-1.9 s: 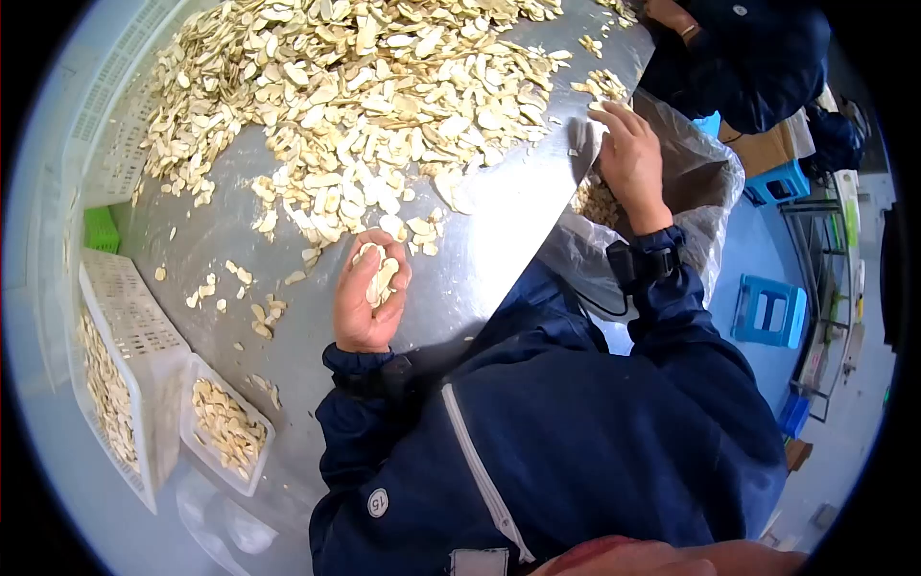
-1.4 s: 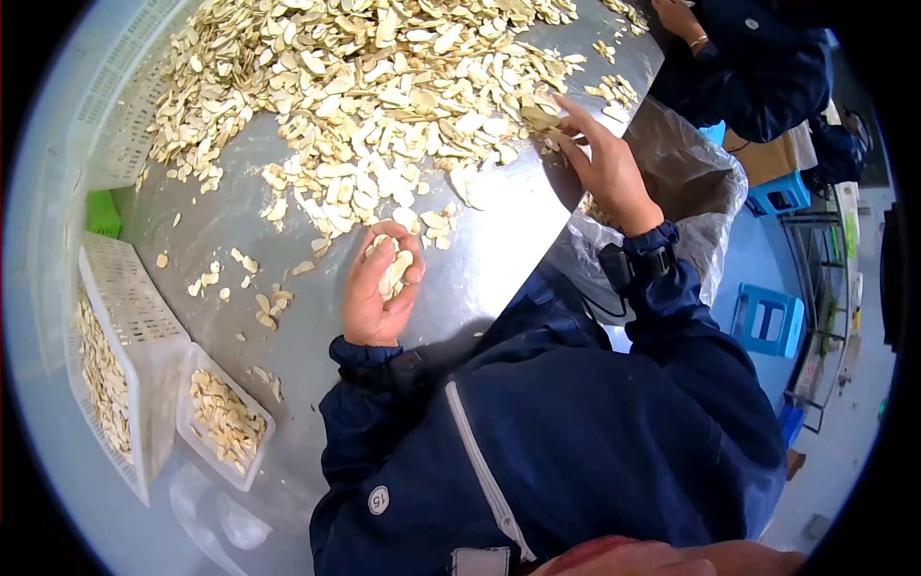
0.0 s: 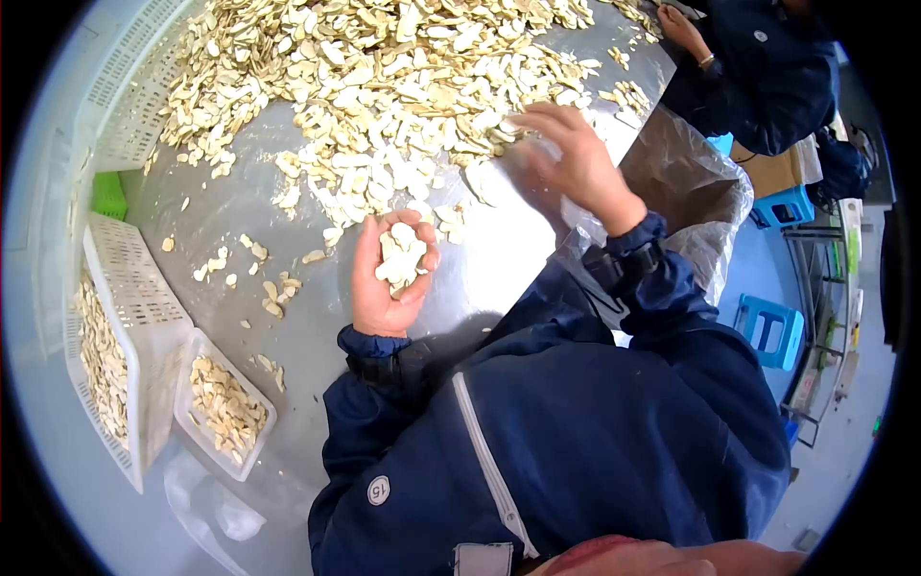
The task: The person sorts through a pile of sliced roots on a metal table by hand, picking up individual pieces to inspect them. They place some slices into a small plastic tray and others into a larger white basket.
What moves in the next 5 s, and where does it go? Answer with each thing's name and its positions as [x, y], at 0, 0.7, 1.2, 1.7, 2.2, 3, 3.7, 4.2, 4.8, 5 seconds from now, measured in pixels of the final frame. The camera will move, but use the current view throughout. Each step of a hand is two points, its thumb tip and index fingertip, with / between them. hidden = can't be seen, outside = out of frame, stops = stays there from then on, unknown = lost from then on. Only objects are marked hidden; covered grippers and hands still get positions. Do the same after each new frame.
long yellowish root slice: hidden hidden hidden hidden hidden hidden [492, 189] [501, 175] [545, 167] hidden
left hand: [363, 223]/[408, 215] [381, 223]/[411, 219] [407, 239]/[414, 223] [381, 221]/[411, 221] [394, 229]/[411, 219] [380, 229]/[405, 224] [377, 220]/[408, 221] stops
right hand: [526, 148]/[517, 122] [550, 162]/[542, 151] [511, 158]/[506, 149] [523, 170]/[512, 159] [530, 156]/[531, 146] [503, 138]/[496, 116] [497, 200]/[492, 178] [515, 185]/[509, 165] [557, 180]/[563, 168] [597, 144]/[589, 121]

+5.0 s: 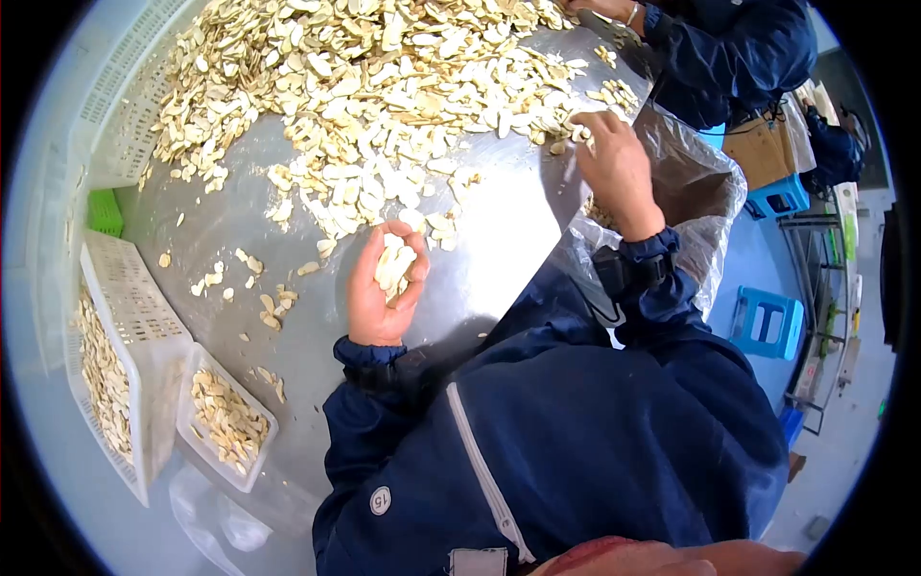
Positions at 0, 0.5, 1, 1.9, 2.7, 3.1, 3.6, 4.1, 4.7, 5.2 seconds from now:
right hand: [586, 144]/[577, 121] [576, 132]/[575, 106] [613, 146]/[616, 131] [546, 114]/[542, 104] [453, 200]/[434, 164] [479, 117]/[466, 103] [511, 135]/[501, 124] [526, 145]/[498, 133] [499, 127]/[492, 117] [499, 169]/[492, 152]

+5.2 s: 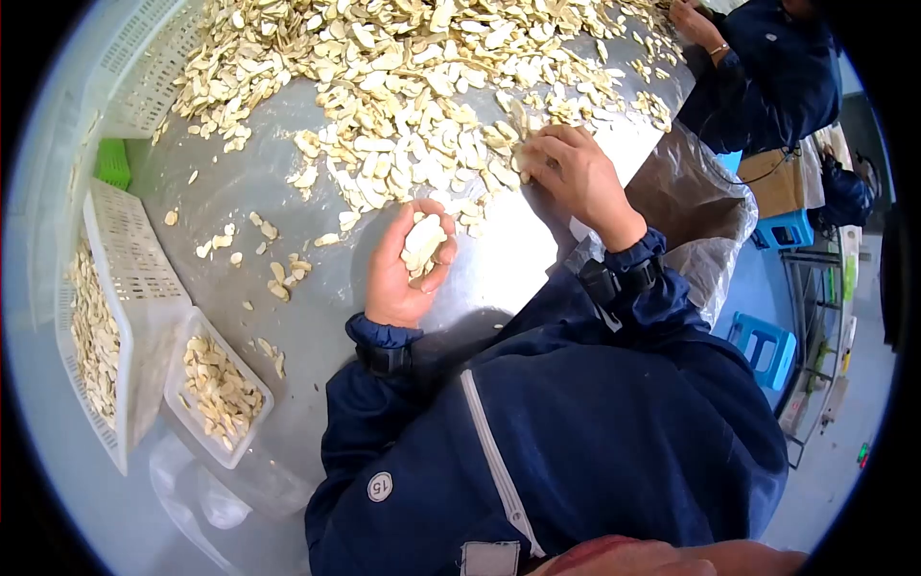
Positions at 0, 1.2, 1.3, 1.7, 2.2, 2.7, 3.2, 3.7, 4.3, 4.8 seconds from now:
left hand: [402, 208]/[434, 208] [405, 209]/[436, 208] [405, 211]/[438, 211] [408, 210]/[438, 210] [405, 225]/[425, 211] [384, 210]/[414, 202] [382, 208]/[411, 202] [383, 209]/[413, 202] [387, 210]/[416, 202] [390, 203]/[430, 195]
right hand: [535, 163]/[530, 145] [523, 110]/[525, 101] [526, 112]/[525, 100] [505, 107]/[510, 95] [421, 168]/[394, 138] [525, 153]/[513, 129] [554, 195]/[543, 172] [527, 188]/[517, 165] [571, 116]/[572, 108] [484, 149]/[473, 135]

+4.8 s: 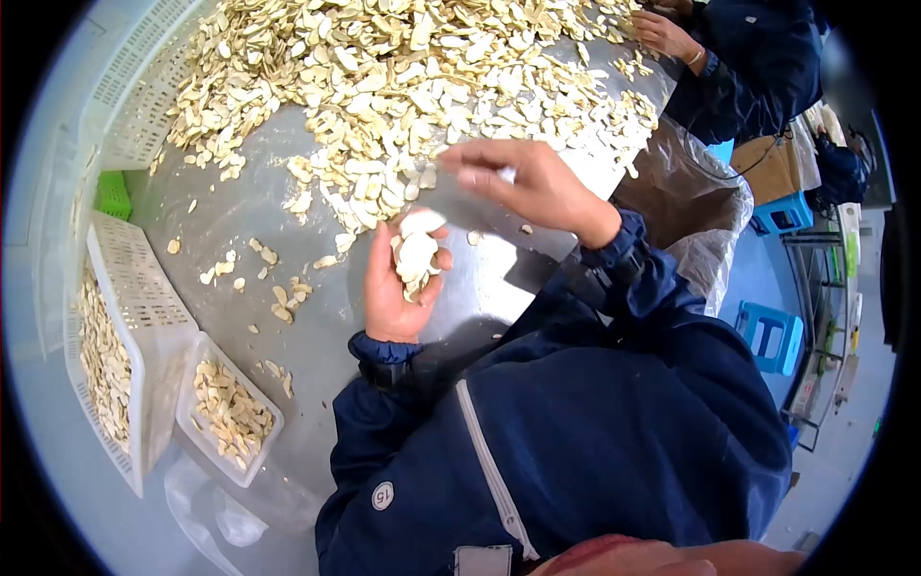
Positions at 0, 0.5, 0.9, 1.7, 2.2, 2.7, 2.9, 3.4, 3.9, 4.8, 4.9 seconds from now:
handful of pale root slices: [416, 258] [413, 260] [415, 262] [432, 277] [438, 283] [482, 339] [476, 337] [424, 263] [409, 262] stops
oval white root slice: hidden hidden hidden hidden [378, 277] [376, 284] [397, 279] hidden hidden hidden hidden
left hand: [382, 224]/[420, 213] [383, 226]/[418, 221] [384, 226]/[421, 222] [406, 232]/[445, 249] [419, 237]/[458, 258] [500, 300]/[519, 333] [487, 291]/[514, 328] [389, 224]/[435, 218] [376, 231]/[411, 219] [386, 231]/[413, 235] [390, 231]/[417, 235]
right hand: [468, 166]/[456, 152] [529, 124]/[527, 118] [532, 128]/[526, 113] [577, 155]/[568, 140] [462, 171]/[449, 161] [403, 278]/[385, 267] [420, 278]/[399, 266] [468, 196]/[459, 176] [499, 195]/[489, 179] [636, 150]/[640, 140] [640, 145]/[643, 131]

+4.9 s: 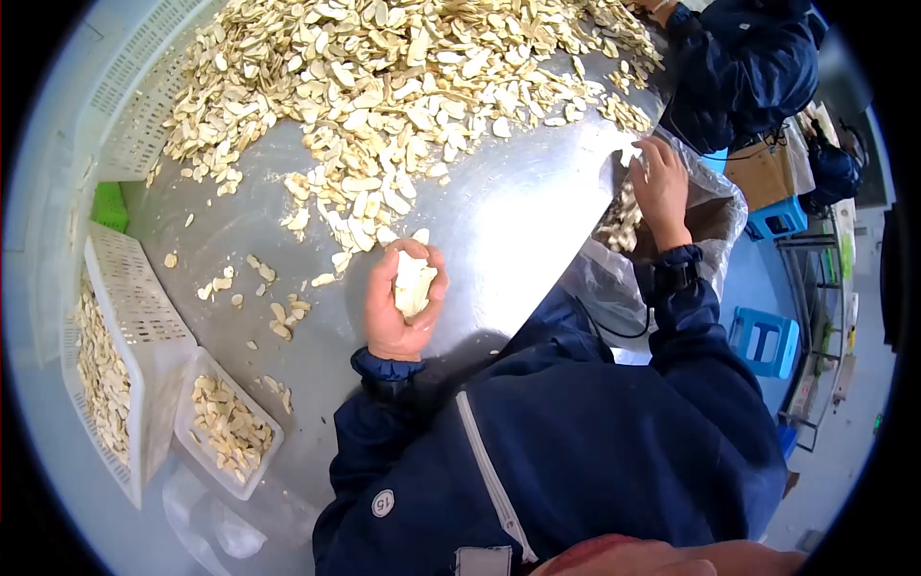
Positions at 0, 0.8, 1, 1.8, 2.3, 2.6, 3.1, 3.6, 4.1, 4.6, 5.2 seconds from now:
tan root slice: hidden hidden hidden hidden hidden hidden [444, 153] [346, 191] [240, 345] stops
right hand: [635, 159]/[638, 145] [532, 152]/[520, 133] [505, 140]/[504, 122] [492, 154]/[486, 143] [478, 141]/[478, 128] [450, 159]/[461, 147] [430, 173]/[439, 155] [316, 249]/[324, 224] [461, 195]/[448, 179] [505, 205]/[485, 198] [435, 175]/[420, 165]

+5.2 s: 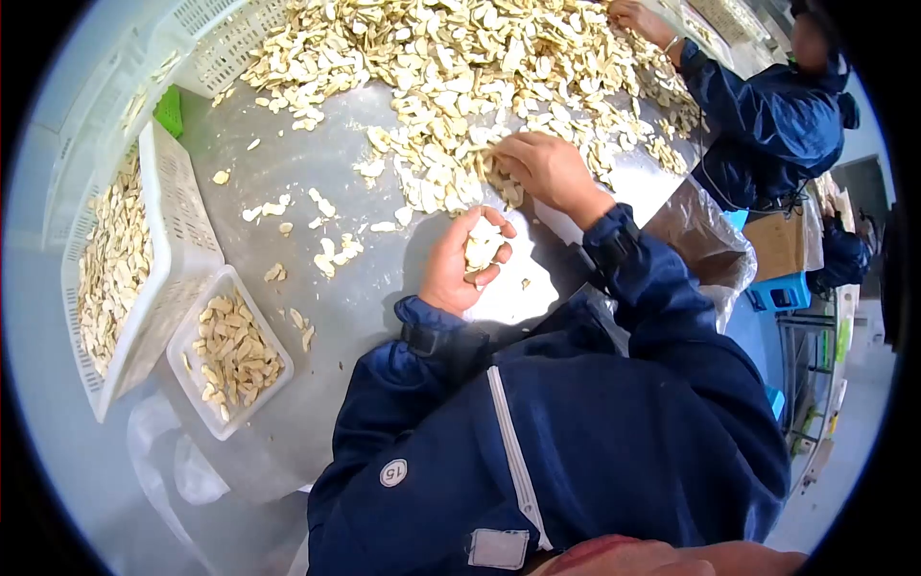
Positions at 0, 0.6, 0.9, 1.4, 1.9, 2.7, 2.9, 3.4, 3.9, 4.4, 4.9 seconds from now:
handful of pale root slices: [484, 246] [462, 237] [158, 222] hidden hidden hidden hidden hidden hidden hidden hidden
small white root slice: hidden hidden hidden [532, 252] [532, 250] [520, 229] [482, 246] [491, 250] [493, 244] [497, 241] [491, 230]
left hand: [471, 208]/[494, 222] [440, 204]/[469, 210] [118, 215]/[141, 181] [220, 343]/[221, 343] [272, 268]/[268, 264] [336, 263]/[344, 265] [465, 220]/[496, 232] [489, 225]/[504, 231] [489, 226]/[504, 228] [492, 222]/[509, 226] [501, 226]/[508, 223]
right hand: [511, 160]/[500, 149] [563, 114]/[556, 103] [573, 135]/[570, 128] [543, 249]/[534, 242] [542, 249]/[536, 238] [533, 233]/[518, 221] [524, 242]/[509, 218] [605, 169]/[608, 147] [662, 186]/[668, 172] [655, 193]/[655, 180] [585, 180]/[584, 177]

